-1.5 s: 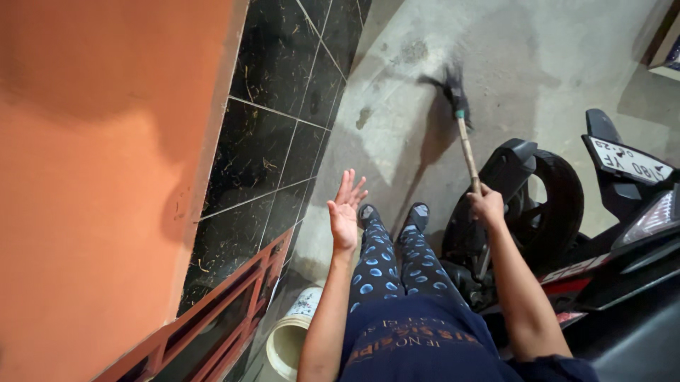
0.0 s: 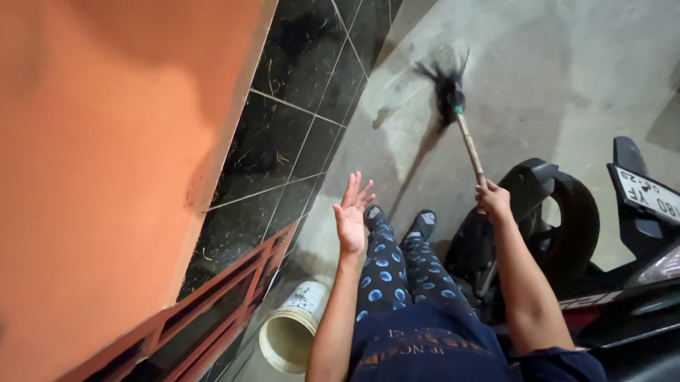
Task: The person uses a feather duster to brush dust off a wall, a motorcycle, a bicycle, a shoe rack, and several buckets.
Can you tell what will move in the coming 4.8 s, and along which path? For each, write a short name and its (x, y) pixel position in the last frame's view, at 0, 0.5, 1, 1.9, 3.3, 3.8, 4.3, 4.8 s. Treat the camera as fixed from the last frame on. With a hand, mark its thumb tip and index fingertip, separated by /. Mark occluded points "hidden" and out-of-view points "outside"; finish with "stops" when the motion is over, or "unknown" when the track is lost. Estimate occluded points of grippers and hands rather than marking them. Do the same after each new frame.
black-bristled broom with wooden handle: (465, 133) (402, 121) (438, 85) (403, 59) (479, 25) (495, 16) outside (521, 18)
left hand: (333, 206)/(353, 173) (360, 154)/(385, 129) (342, 63)/(373, 52) (358, 17)/(390, 16) outside outside outside outside
right hand: (474, 183)/(475, 174) (425, 177)/(423, 171) (442, 146)/(443, 144) (406, 118)/(407, 113) (478, 90)/(476, 87) (474, 97)/(479, 91) (448, 50)/(445, 50) (496, 88)/(501, 84)

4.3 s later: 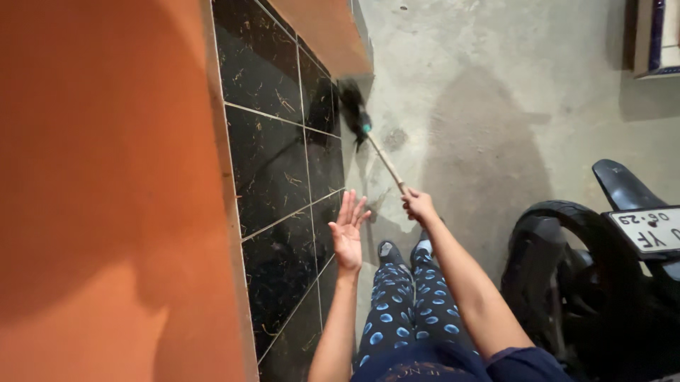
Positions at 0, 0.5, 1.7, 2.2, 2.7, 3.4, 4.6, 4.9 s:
black-bristled broom with wooden handle: (375, 144) (444, 146) (470, 167) (462, 179) (475, 193) (522, 155) (505, 247) (492, 314)
left hand: (330, 224)/(348, 193) (340, 219)/(360, 188) (361, 225)/(378, 185) (406, 197)/(416, 144) (406, 195)/(418, 149) (469, 197)/(479, 152) (604, 109)/(613, 108) (623, 135)/(630, 137)
right hand: (399, 194)/(397, 191) (458, 211)/(460, 200) (501, 216)/(502, 204) (507, 252)/(506, 234) (521, 234)/(519, 223) (532, 213)/(539, 196) (453, 302)/(451, 302) (448, 323)/(440, 326)

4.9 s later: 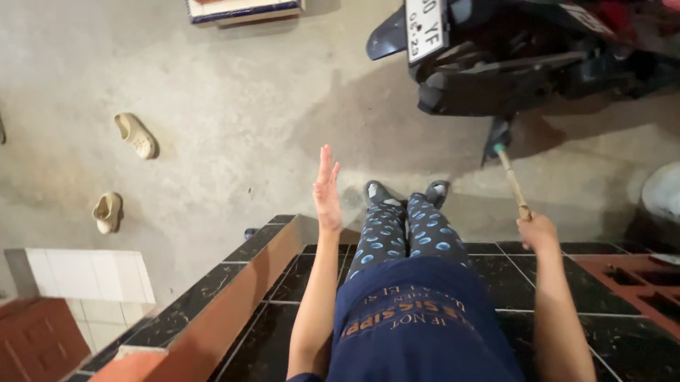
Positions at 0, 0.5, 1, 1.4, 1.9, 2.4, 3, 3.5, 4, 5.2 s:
black-bristled broom with wooden handle: (508, 170) (448, 160) (390, 151) (489, 165) (436, 162) (369, 150) (472, 171) (345, 161) (407, 131) (427, 142)
left hand: (315, 184)/(323, 148) (323, 186)/(331, 153) (327, 186)/(334, 153) (332, 181)/(341, 147) (331, 183)/(340, 148) (324, 180)/(332, 147) (316, 183)/(326, 150) (309, 183)/(319, 149) (295, 188)/(305, 156) (285, 192)/(295, 160)
right hand: (515, 216)/(519, 221) (439, 208)/(447, 197) (416, 205)/(418, 190) (490, 215)/(497, 216) (430, 212)/(437, 208) (400, 206)/(404, 194) (457, 206)/(470, 208) (370, 204)/(373, 192) (423, 194)/(429, 181) (432, 193)/(436, 182)

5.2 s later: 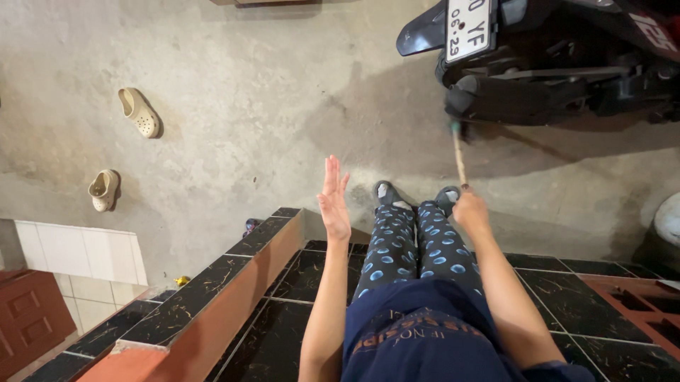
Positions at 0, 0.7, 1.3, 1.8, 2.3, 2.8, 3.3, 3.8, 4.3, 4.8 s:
black-bristled broom with wooden handle: (458, 149) (349, 148) (423, 116) (357, 130) (367, 124) (419, 143) (322, 154) (333, 110) outside outside
left hand: (317, 195)/(327, 159) (308, 190)/(319, 155) (295, 188)/(305, 154) (292, 183)/(302, 150) (279, 192)/(290, 157) (281, 193)/(291, 159) (268, 202)/(279, 164) (262, 175)/(273, 138) (266, 24)/outside outside
right hand: (459, 202)/(464, 191) (365, 196)/(369, 187) (431, 175)/(438, 164) (386, 185)/(385, 171) (410, 186)/(412, 170) (421, 193)/(424, 190) (357, 195)/(357, 187) (369, 172)/(366, 160) (389, 70)/(384, 61) outside

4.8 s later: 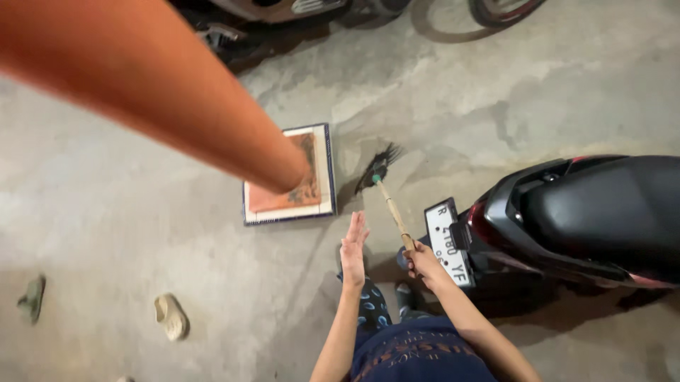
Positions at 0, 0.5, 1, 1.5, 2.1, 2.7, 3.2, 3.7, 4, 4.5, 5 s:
black-bristled broom with wooden handle: (387, 197) (394, 126) (420, 96) (495, 38) outside outside outside outside outside outside outside
left hand: (344, 240)/(355, 214) (316, 135)/(337, 124) (340, 78)/(363, 76) outside outside outside outside outside outside outside outside
right hand: (404, 254)/(403, 247) (386, 181)/(389, 174) (400, 144)/(402, 143) (469, 84)/(474, 82) (527, 27)/(532, 29) outside outside outside outside outside outside

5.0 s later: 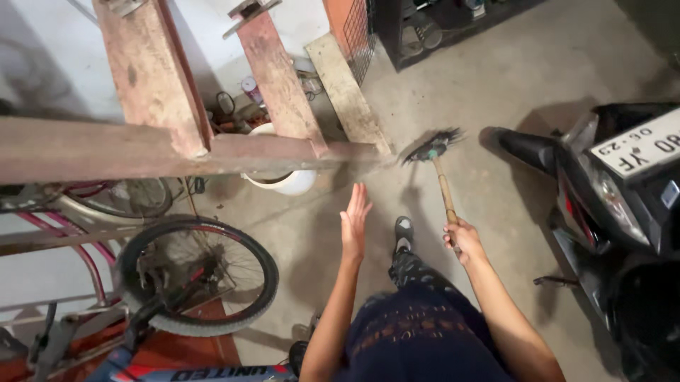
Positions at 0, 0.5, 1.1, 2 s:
black-bristled broom with wooden handle: (440, 175) (433, 110) (403, 62) (455, 149)
left hand: (341, 211)/(356, 185) (355, 109)/(371, 96) (365, 32)/(382, 35) (400, 48)/(416, 59)
right hand: (447, 225)/(444, 219) (438, 157)/(436, 156) (390, 98)/(397, 93) (427, 178)/(434, 178)

